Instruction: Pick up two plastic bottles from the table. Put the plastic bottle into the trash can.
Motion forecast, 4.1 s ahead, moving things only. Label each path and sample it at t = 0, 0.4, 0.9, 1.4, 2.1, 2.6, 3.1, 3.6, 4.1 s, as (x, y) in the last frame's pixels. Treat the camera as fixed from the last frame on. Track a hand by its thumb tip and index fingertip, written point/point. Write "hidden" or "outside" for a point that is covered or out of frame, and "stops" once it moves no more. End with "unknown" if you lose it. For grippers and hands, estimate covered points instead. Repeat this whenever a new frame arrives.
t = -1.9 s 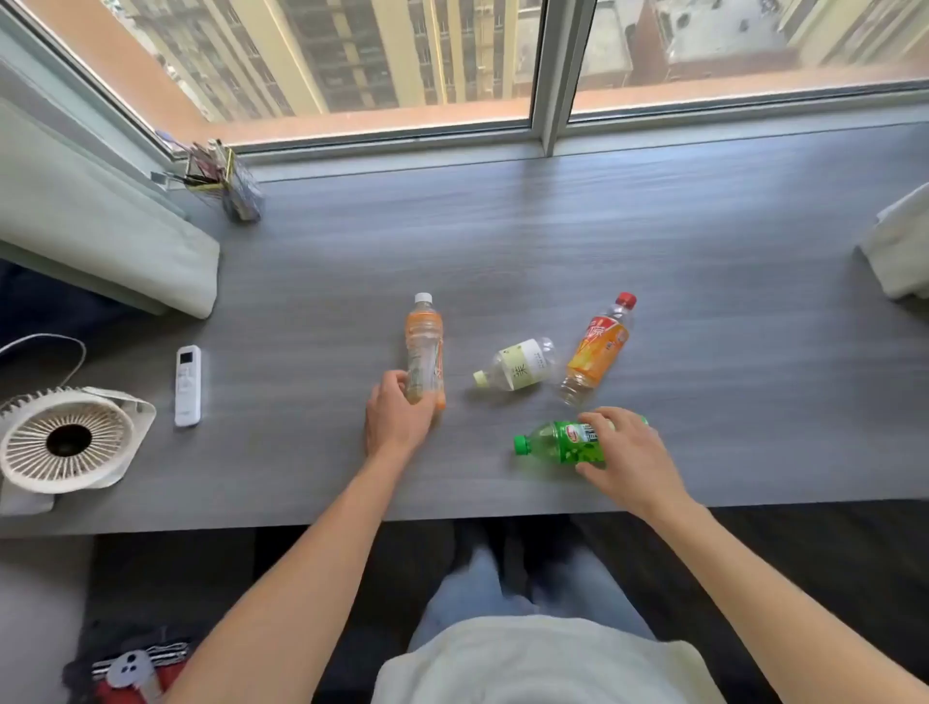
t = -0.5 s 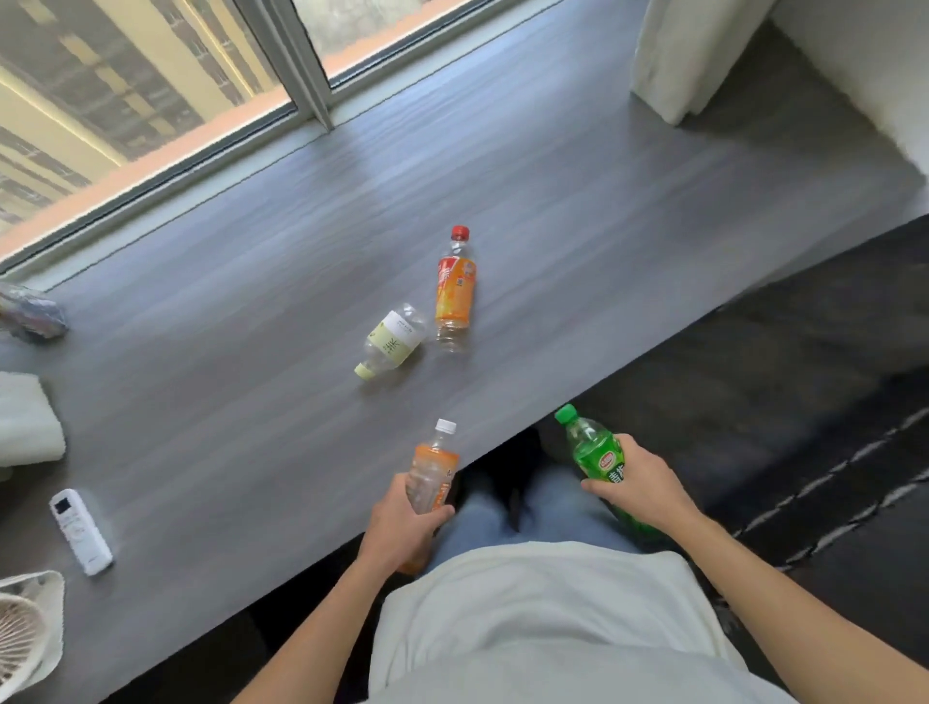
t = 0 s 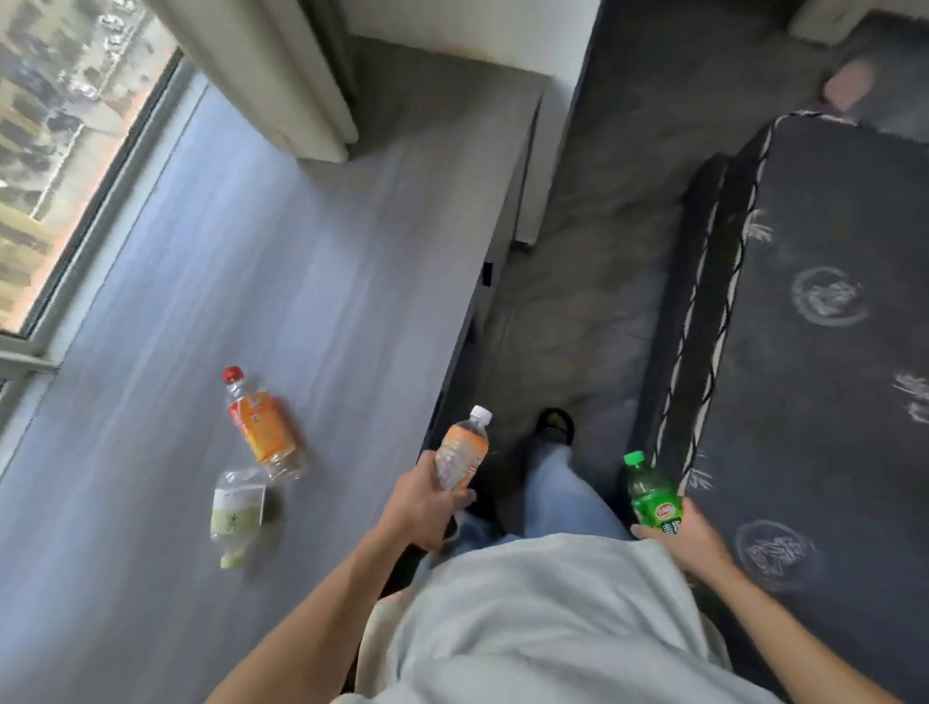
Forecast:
white-capped bottle with orange label: (456, 464) (543, 353) (560, 250) (678, 58) outside outside outside outside outside
green plastic bottle: (659, 511) (765, 442) (814, 205) (843, 180) outside outside outside outside outside
left hand: (474, 495)/(449, 472) (544, 385)/(513, 364) (559, 293)/(528, 291) (672, 104)/(652, 97) (685, 11)/(644, 21) outside outside outside outside
right hand: (631, 536)/(661, 515) (714, 482)/(723, 473) (736, 264)/(749, 260) (789, 241)/(803, 249) outside/(854, 9) outside outside outside outside

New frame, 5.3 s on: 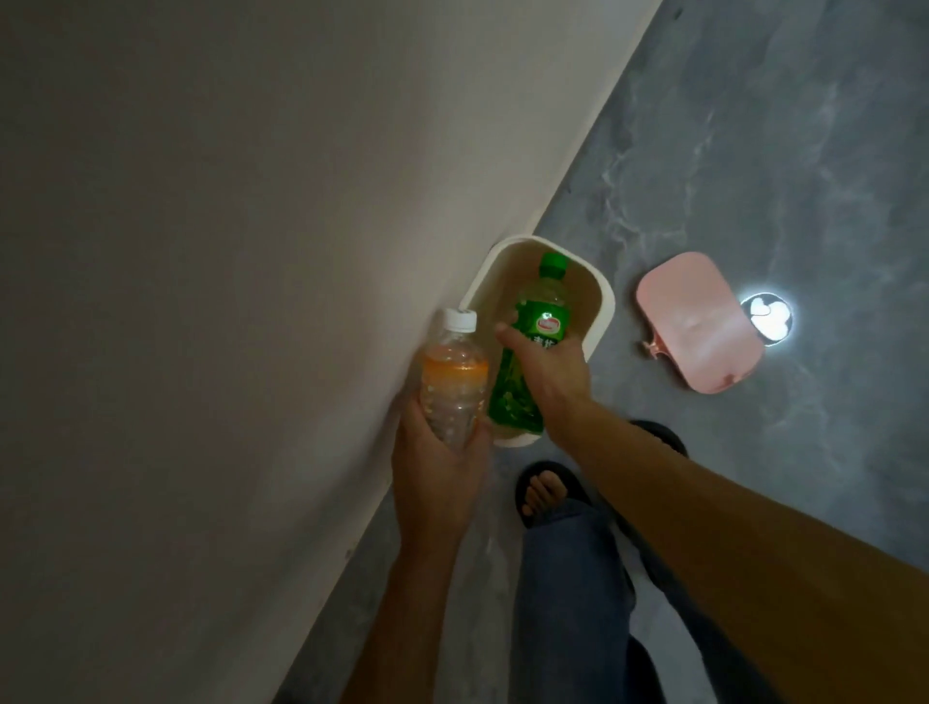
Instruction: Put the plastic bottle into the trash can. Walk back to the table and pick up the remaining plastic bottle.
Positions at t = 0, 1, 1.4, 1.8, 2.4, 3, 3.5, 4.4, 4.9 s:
white-capped bottle with orange label: (451, 404) (489, 367) (528, 324) (516, 321) (517, 334) (517, 334) (517, 334) hidden hidden
green plastic bottle: (531, 345) (540, 310) (551, 341) (551, 341) (551, 341) (551, 341) (551, 341) hidden hidden
left hand: (488, 417)/(434, 391) (527, 397)/(474, 360) (550, 356)/(516, 330) (522, 349)/(496, 314) (539, 577)/(548, 591) unknown
right hand: (496, 328)/(537, 330) (543, 351)/(532, 335) (572, 401)/(562, 370) (565, 398)/(561, 378) (844, 551)/(812, 534) unknown

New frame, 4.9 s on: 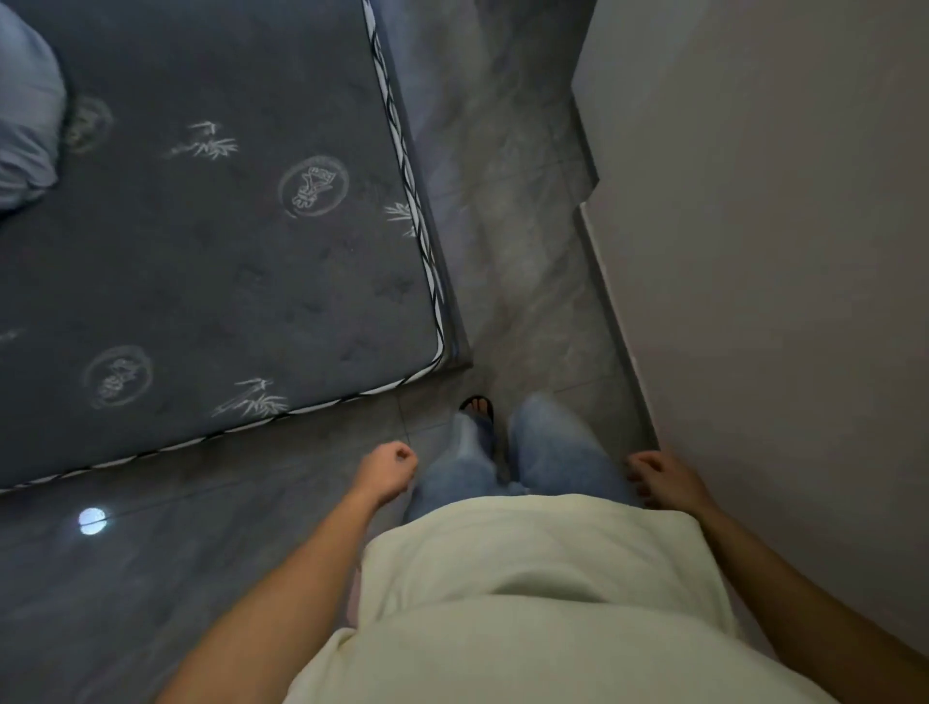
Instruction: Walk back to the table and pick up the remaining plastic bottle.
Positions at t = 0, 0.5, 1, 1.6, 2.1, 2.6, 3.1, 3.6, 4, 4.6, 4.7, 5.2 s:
left hand: (410, 462)/(415, 470) (481, 271)/(485, 278) (443, 254)/(443, 269) outside outside outside outside outside outside outside outside outside
right hand: (635, 467)/(626, 471) (692, 344)/(683, 355) (625, 109)/(616, 121) (628, 48)/(622, 60) outside outside outside outside outside outside outside outside

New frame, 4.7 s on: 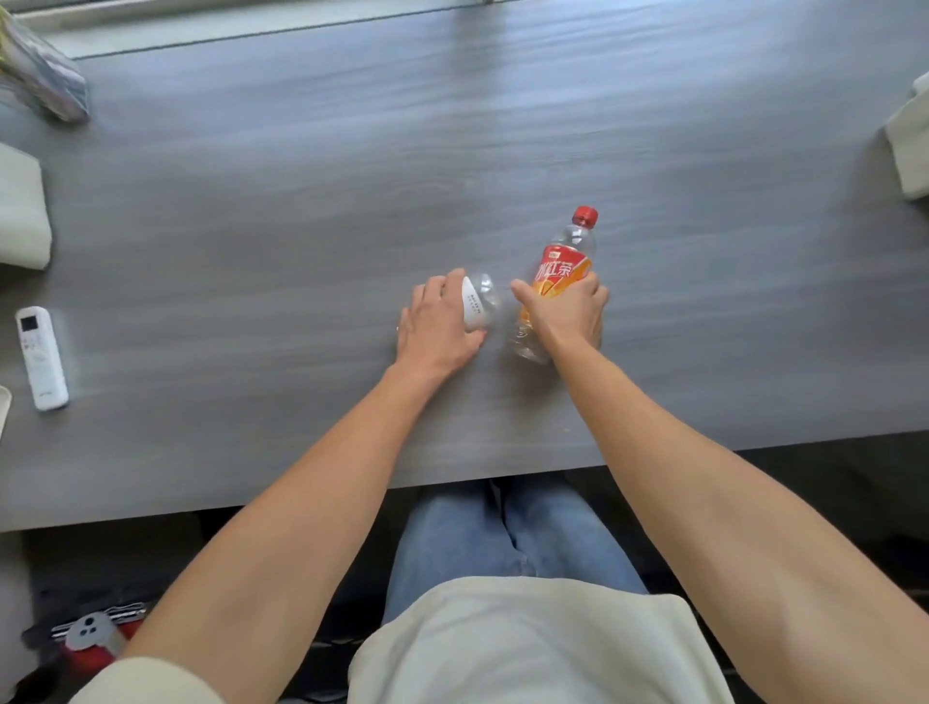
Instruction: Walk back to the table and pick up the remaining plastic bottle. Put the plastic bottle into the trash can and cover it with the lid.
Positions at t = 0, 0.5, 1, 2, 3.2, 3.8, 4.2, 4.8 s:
small clear bottle with pale green label: (462, 303) (420, 367) (416, 467) (723, 564) outside outside outside outside
red-capped iced tea bottle: (555, 283) (585, 344) (632, 517) outside outside outside outside outside
left hand: (483, 330)/(458, 276) (451, 389)/(418, 351) (439, 501)/(422, 459) (722, 608)/(730, 568) outside outside outside outside
right hand: (515, 282)/(582, 281) (559, 371)/(599, 333) (601, 520)/(646, 503) outside outside outside outside outside

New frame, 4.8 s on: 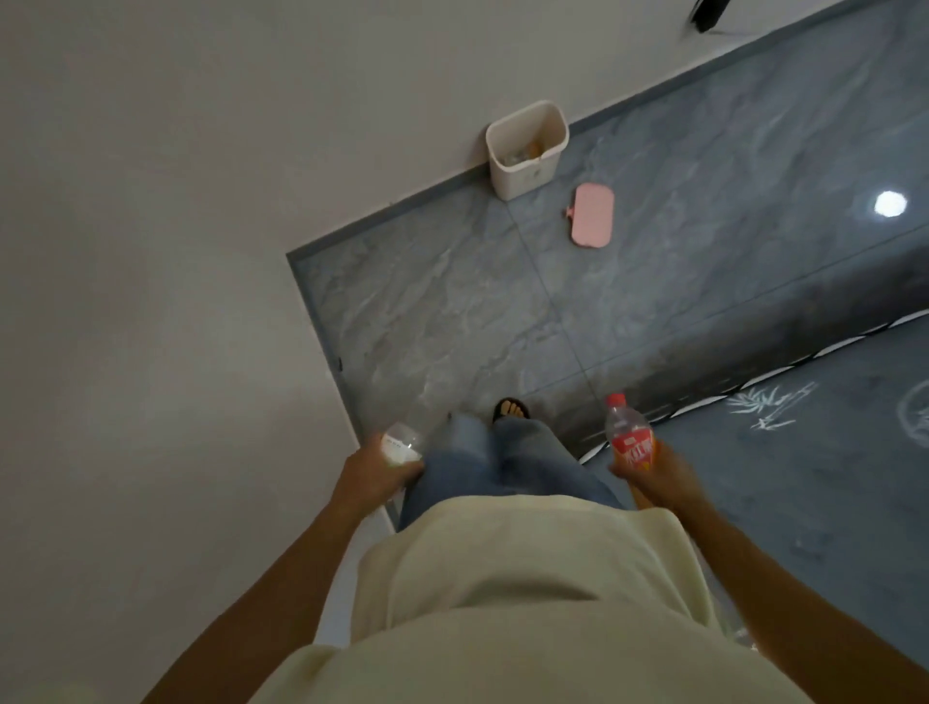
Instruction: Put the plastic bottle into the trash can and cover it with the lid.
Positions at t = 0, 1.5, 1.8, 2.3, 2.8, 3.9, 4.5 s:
small clear bottle with pale green label: (398, 449) (466, 166) (480, 140) (505, 128) (510, 137) (521, 151) (513, 149)
red-capped iced tea bottle: (636, 454) (654, 87) (589, 75) (530, 130) (537, 151) (540, 144) (540, 144)
left hand: (427, 465)/(408, 452) (497, 145)/(459, 156) (509, 124)/(481, 135) (522, 125)/(509, 117) (525, 136)/(511, 124) (528, 158)/(519, 134) (571, 152)/(578, 149)
right hand: (607, 476)/(633, 462) (630, 89)/(655, 96) (571, 85)/(593, 77) (527, 139)/(527, 121) (524, 162)/(517, 149) (536, 162)/(535, 167) (573, 207)/(577, 195)

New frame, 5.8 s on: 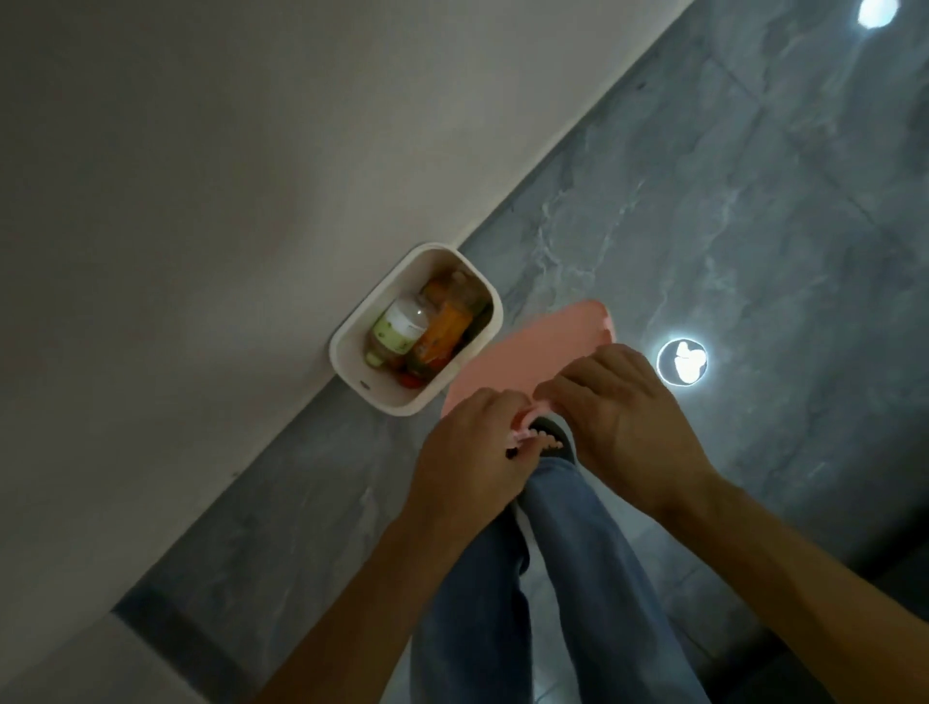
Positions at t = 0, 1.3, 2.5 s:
pink trash can lid: (528, 366) (412, 338) (414, 330)
left hand: (542, 429)/(529, 407) (460, 368)/(465, 368) (464, 371)/(468, 373)
right hand: (561, 412)/(546, 394) (443, 349)/(431, 308) (454, 348)/(437, 297)

